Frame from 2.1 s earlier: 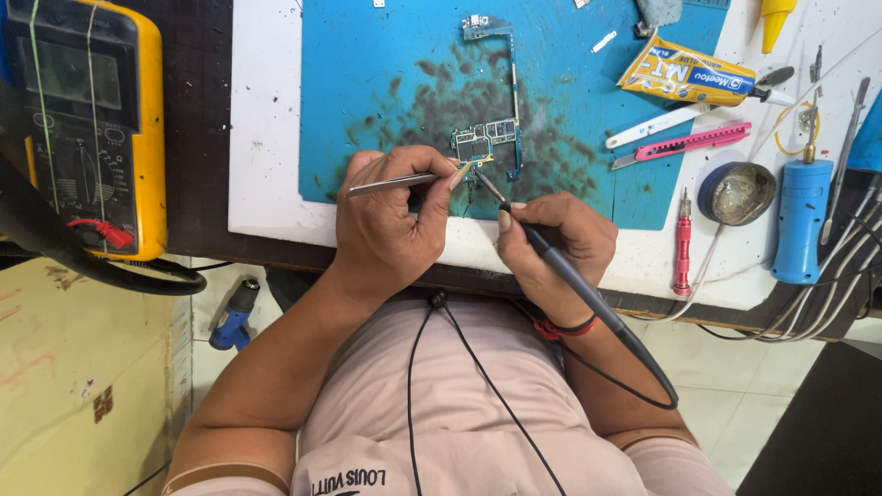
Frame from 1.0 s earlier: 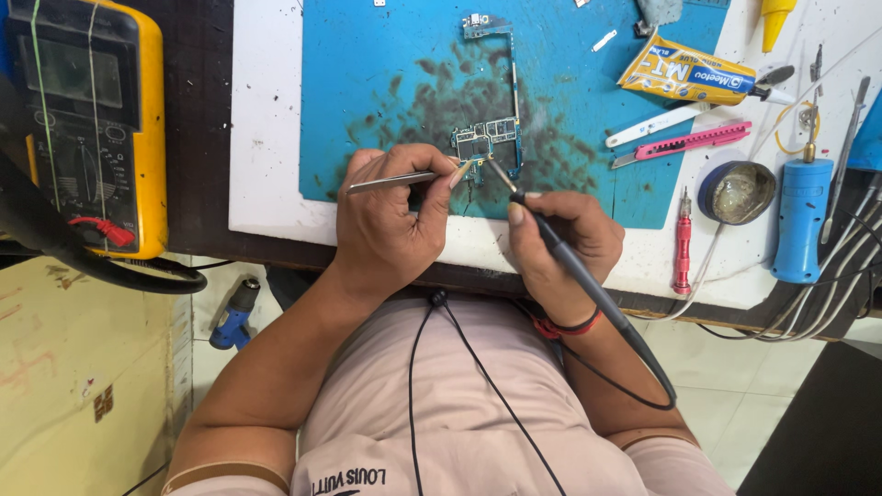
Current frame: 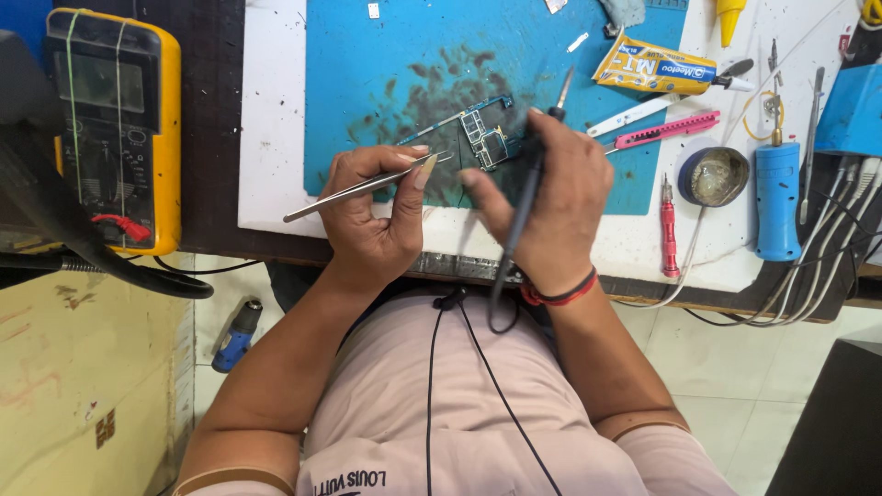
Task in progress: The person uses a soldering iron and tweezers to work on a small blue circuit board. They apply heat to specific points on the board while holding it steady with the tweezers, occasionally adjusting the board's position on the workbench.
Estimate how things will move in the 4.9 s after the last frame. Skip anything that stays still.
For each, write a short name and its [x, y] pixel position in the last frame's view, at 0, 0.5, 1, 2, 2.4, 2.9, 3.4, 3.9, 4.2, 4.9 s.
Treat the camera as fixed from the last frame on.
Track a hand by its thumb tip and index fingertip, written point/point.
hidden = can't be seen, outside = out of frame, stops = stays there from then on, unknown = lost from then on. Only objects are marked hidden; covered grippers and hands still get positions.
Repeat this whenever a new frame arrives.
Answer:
small blue circuit board: [484, 138] [462, 152] [453, 161] [453, 147] stops
metal tweezers: [368, 186] [372, 181] [391, 148] [390, 142] stops
dark grey soldering iron: [531, 186] [510, 185] [526, 198] [563, 199] [549, 209] stops
left hand: [424, 169]/[408, 165] [427, 166]/[412, 162] [442, 140]/[429, 130] [440, 131]/[425, 126] [433, 127]/[420, 120] stops
right hand: [477, 177]/[536, 120] [478, 168]/[497, 120] [486, 168]/[515, 118] [512, 156]/[526, 141] [490, 164]/[508, 160] stops

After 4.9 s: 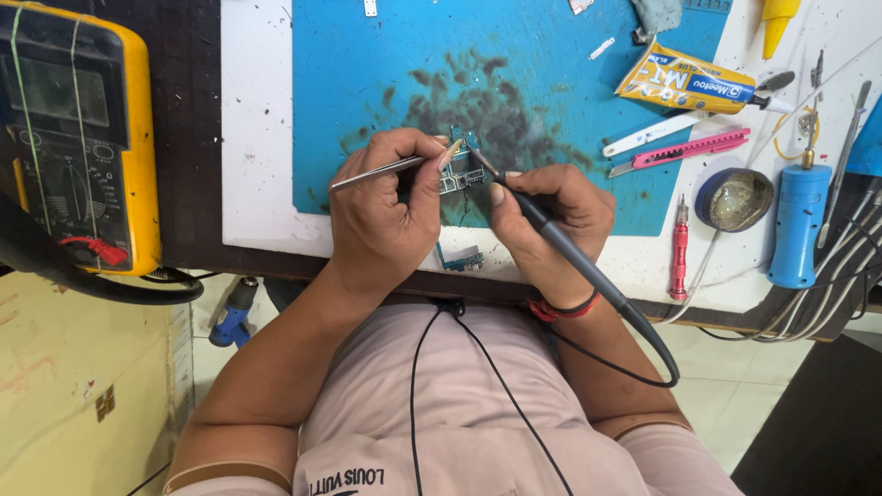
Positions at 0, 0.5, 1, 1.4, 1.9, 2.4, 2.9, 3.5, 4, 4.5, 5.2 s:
dark grey soldering iron: [557, 238] [556, 237] [558, 237] [556, 237] [557, 237] [556, 237] [556, 236] [556, 235] [557, 235] [540, 228] [566, 235]
right hand: [497, 188]/[516, 185] [497, 187]/[516, 182] [496, 185]/[515, 183] [497, 186]/[515, 181] [498, 186]/[516, 181] [497, 186]/[516, 181] [496, 185]/[515, 180] [496, 185]/[513, 180] [496, 184]/[515, 179] [483, 184]/[505, 153] [524, 184]/[522, 151]

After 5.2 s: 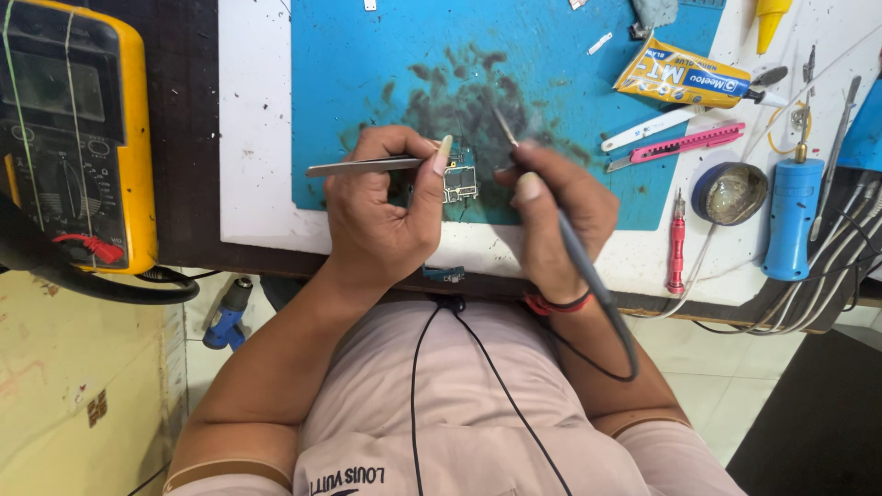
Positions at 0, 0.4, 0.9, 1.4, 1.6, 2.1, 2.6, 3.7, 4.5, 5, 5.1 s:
dark grey soldering iron: [566, 231] [568, 239] [558, 241] stops
right hand: [524, 181]/[521, 148] [515, 185]/[533, 176] [502, 193]/[520, 187] [501, 202]/[519, 200] [498, 201]/[517, 199] stops

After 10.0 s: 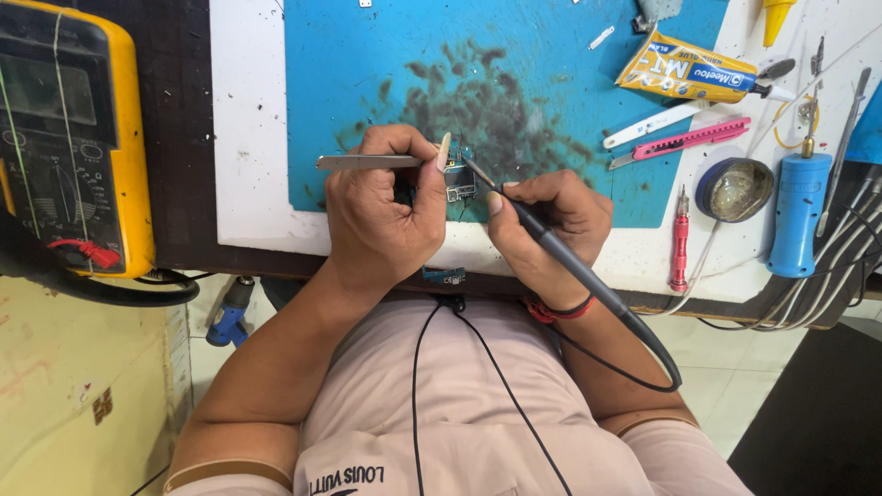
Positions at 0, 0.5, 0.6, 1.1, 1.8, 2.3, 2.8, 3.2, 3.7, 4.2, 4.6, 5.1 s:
metal tweezers: [387, 163] [388, 162] [388, 162] [386, 161] [388, 160] hidden hidden hidden hidden [330, 226] [359, 175] [376, 173]
left hand: [441, 153]/[429, 156] [441, 152]/[429, 155] [439, 155]/[427, 155] [439, 152]/[427, 155] [442, 153]/[430, 156] [365, 220]/[365, 204] [286, 239]/[285, 221] [279, 241]/[278, 217] [336, 204]/[343, 173] [379, 208]/[371, 179] [421, 164]/[412, 153] [431, 166]/[422, 156]
right hand: [493, 195]/[514, 195] [494, 195]/[515, 195] [493, 194]/[513, 195] [494, 193]/[513, 193] [502, 192]/[520, 188] [501, 188]/[515, 171] [487, 182]/[501, 164] [493, 190]/[507, 175] [501, 194]/[515, 176] [497, 189]/[518, 177] [496, 196]/[512, 195] [490, 197]/[510, 201]

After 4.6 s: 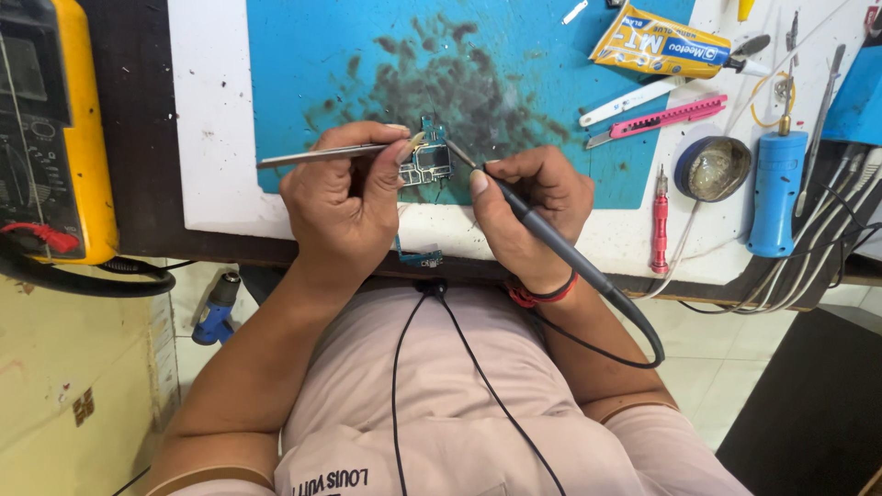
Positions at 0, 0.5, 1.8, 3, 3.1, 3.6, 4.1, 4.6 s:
metal tweezers: [340, 152] [358, 150] stops

